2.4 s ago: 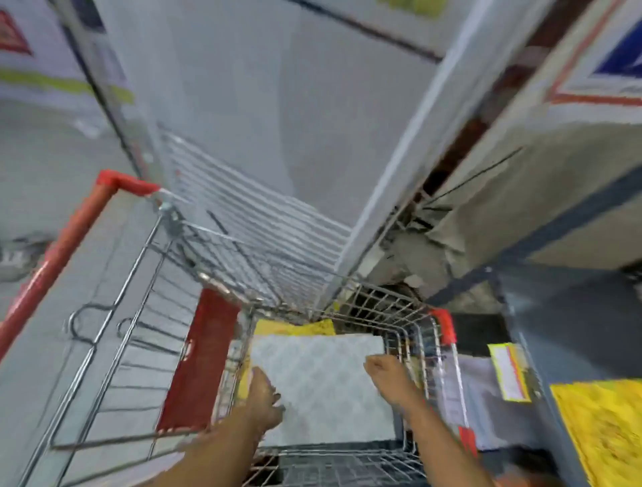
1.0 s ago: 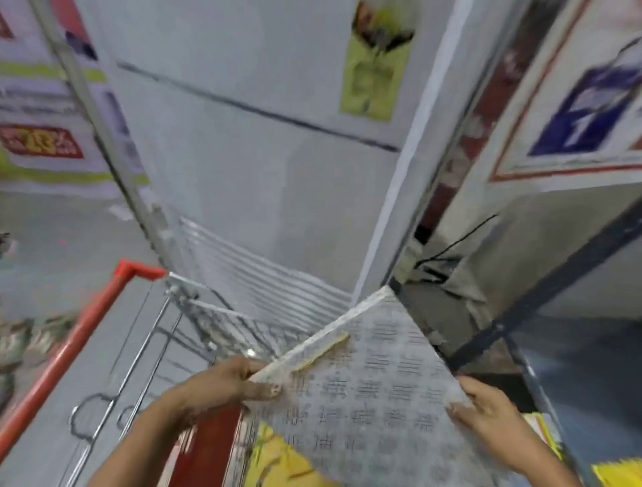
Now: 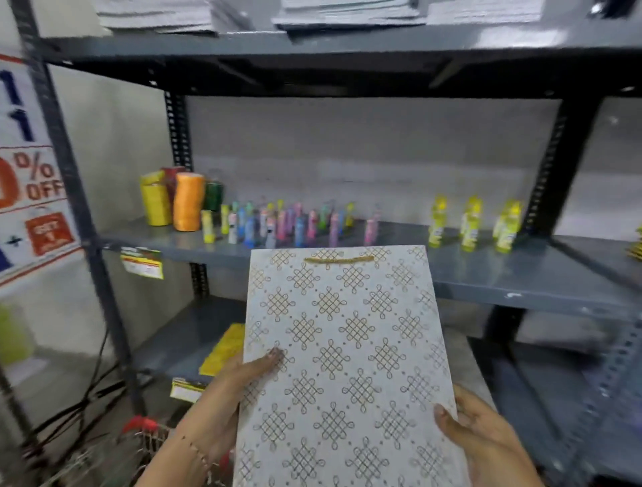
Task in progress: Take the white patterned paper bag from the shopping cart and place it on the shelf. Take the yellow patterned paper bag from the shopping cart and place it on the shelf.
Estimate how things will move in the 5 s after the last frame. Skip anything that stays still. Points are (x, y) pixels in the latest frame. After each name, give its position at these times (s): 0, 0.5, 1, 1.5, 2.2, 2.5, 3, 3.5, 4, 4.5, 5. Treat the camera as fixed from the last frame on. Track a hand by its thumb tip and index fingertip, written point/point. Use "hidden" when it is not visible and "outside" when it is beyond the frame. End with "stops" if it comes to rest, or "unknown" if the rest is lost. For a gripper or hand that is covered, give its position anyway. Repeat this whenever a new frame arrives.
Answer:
white patterned paper bag: (346, 377) (383, 428) (415, 434) (436, 369) (432, 378) (435, 378) (396, 344) stops
yellow patterned paper bag: outside outside outside outside outside outside outside outside outside outside (22, 391)
left hand: (285, 357)/(294, 348) (334, 424)/(334, 410) (350, 414)/(360, 409) (391, 363)/(390, 350) (397, 380)/(399, 373) (402, 382)/(398, 373) (300, 372)/(301, 368) outside outside outside outside/(9, 395)
right hand: (433, 447)/(418, 397) outside/(463, 459) (472, 458)/(467, 438) (492, 386)/(492, 379) (485, 413)/(490, 405) (489, 415)/(492, 404) (380, 362)/(378, 349) outside outside outside (90, 486)/(85, 467)

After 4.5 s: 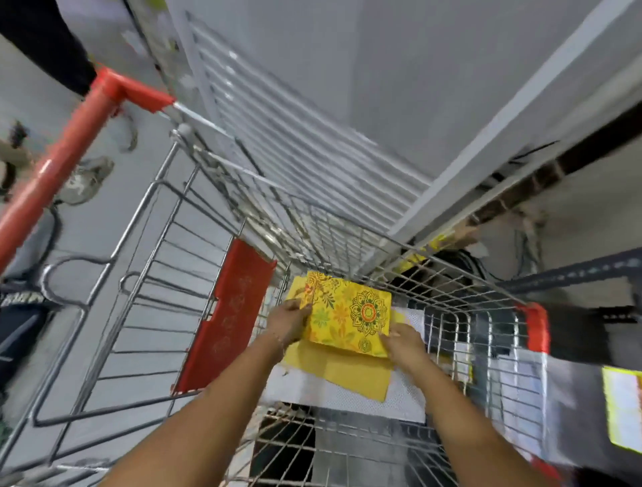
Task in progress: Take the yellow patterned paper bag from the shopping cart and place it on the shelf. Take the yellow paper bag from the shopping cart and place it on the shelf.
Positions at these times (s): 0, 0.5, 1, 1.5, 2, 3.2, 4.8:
yellow patterned paper bag: (346, 315) outside hidden outside outside outside outside
plain yellow paper bag: (339, 362) (339, 362) (339, 362) (339, 362) (339, 362) (339, 362) (418, 359)
right hand: (374, 335)/(380, 329) outside unknown

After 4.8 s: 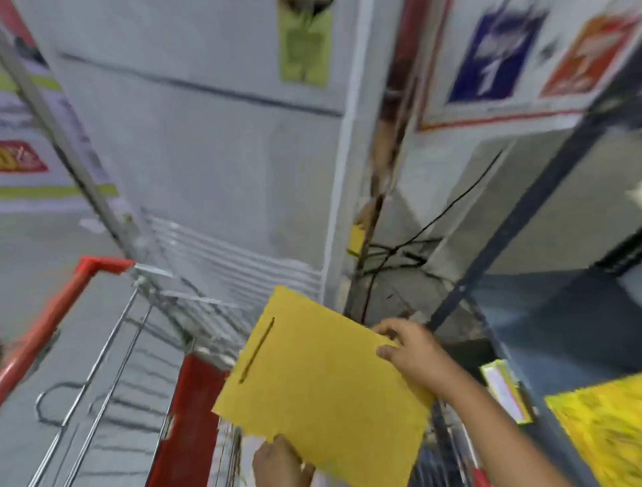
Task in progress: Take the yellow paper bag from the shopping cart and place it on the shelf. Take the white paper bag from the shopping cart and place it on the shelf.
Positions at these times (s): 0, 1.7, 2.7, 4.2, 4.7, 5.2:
plain yellow paper bag: (326, 390) outside outside hidden hidden outside
white finely dotted paper bag: (251, 457) hidden hidden (307, 440) (299, 423) (406, 353)
left hand: (303, 416)/(305, 418) outside outside unknown
right hand: (375, 346)/(370, 334) outside outside (323, 395)/(325, 388) (332, 389)/(329, 378) (609, 456)/(609, 446)

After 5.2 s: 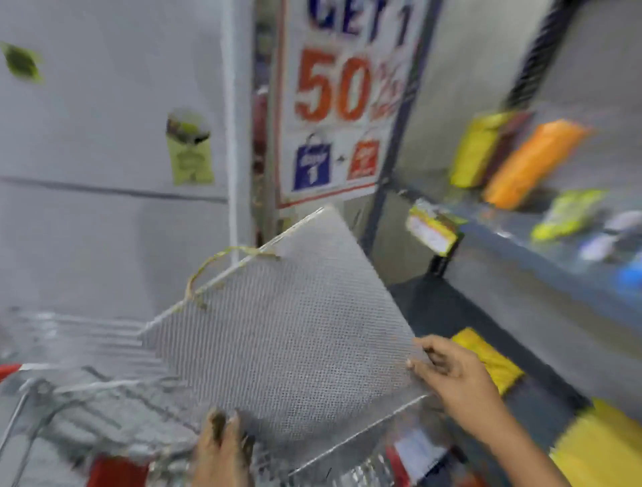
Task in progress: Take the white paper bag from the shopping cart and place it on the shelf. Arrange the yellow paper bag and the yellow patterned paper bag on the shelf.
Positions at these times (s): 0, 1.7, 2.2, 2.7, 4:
white finely dotted paper bag: (291, 346) outside outside outside outside
left hand: (241, 401)/(237, 384) outside outside outside outside

